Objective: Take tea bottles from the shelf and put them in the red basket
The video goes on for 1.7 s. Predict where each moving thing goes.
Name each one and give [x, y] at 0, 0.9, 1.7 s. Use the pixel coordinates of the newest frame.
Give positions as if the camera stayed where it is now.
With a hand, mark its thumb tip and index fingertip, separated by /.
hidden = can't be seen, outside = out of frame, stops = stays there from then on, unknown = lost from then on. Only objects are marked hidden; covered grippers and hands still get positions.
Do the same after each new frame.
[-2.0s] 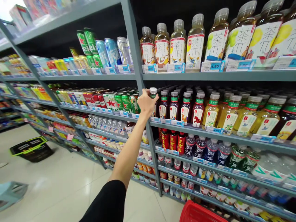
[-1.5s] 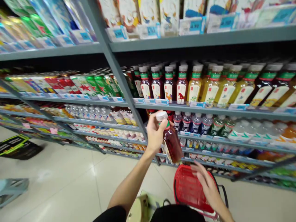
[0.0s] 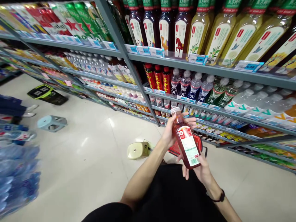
dark red tea bottle with white cap: [186, 139] [177, 135] [181, 139]
left hand: [178, 115]/[188, 115] [175, 110]/[185, 112] [170, 110]/[188, 114]
right hand: [195, 156]/[181, 152] [188, 147]/[174, 143] [185, 153]/[195, 149]

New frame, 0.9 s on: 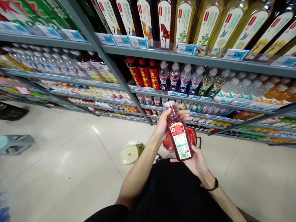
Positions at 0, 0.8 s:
dark red tea bottle with white cap: [179, 133] [184, 136]
right hand: [190, 142]/[175, 141] [188, 149]/[199, 143]

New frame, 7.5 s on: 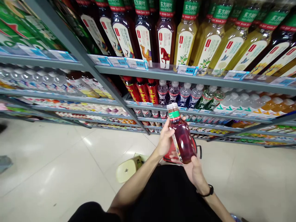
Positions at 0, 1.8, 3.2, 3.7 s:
dark red tea bottle with white cap: [182, 135] [185, 149] [184, 151] [184, 148]
left hand: [175, 129]/[179, 117] [175, 124]/[179, 111] [184, 134]/[187, 123] [184, 141]/[184, 135]

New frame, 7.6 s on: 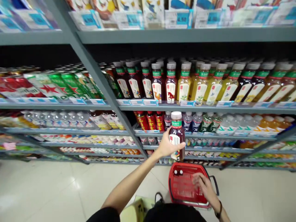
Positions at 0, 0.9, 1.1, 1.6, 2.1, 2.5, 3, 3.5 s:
dark red tea bottle with white cap: [177, 138] [243, 186] [246, 190] [236, 184] [240, 183] [239, 176] [234, 180] [214, 192]
left hand: [187, 146]/[178, 133] [280, 213]/[254, 171] [282, 220]/[257, 176] [235, 169]/[236, 158] [222, 158]/[233, 152] [235, 160]/[223, 145] [225, 158]/[218, 149] [217, 191]/[210, 183]
right hand: [199, 175]/[194, 177] [260, 221]/[240, 198] outside/[245, 202] [252, 215]/[261, 186] [255, 205]/[280, 203] [272, 201]/[247, 188] [263, 203]/[241, 186] [226, 187]/[221, 184]

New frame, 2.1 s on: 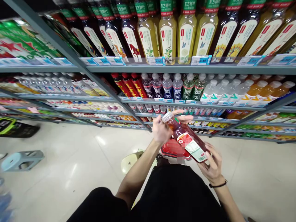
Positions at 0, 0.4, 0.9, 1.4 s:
dark red tea bottle with white cap: [187, 139] [187, 134] [183, 136] [184, 147]
left hand: [161, 113]/[183, 112] [172, 115]/[177, 105] [167, 115]/[172, 110] [179, 146]/[177, 142]
right hand: [196, 155]/[207, 152] [201, 151]/[188, 142] [195, 152]/[186, 141] [193, 146]/[192, 144]

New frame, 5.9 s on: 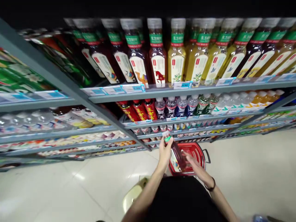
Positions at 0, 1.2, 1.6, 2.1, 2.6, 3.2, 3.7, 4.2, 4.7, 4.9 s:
dark red tea bottle with white cap: [174, 153] [251, 166] [253, 165] [235, 157] [237, 158] [244, 159] [244, 161] [243, 159] [239, 157] [234, 157]
left hand: [173, 138]/[170, 137] [263, 172]/[252, 149] [263, 166]/[248, 146] [231, 141]/[230, 134] [226, 141]/[229, 136] [234, 138]/[223, 127] [236, 140]/[225, 129] [236, 137]/[223, 126] [220, 135]/[226, 135] [215, 133]/[223, 131]
right hand: [188, 158]/[182, 155] [263, 177]/[235, 167] [266, 170]/[237, 168] [244, 184]/[238, 164] [240, 177]/[250, 167] [258, 174]/[245, 187] [257, 174]/[235, 185] [257, 173]/[232, 185] [261, 167]/[246, 184] [251, 180]/[239, 175]

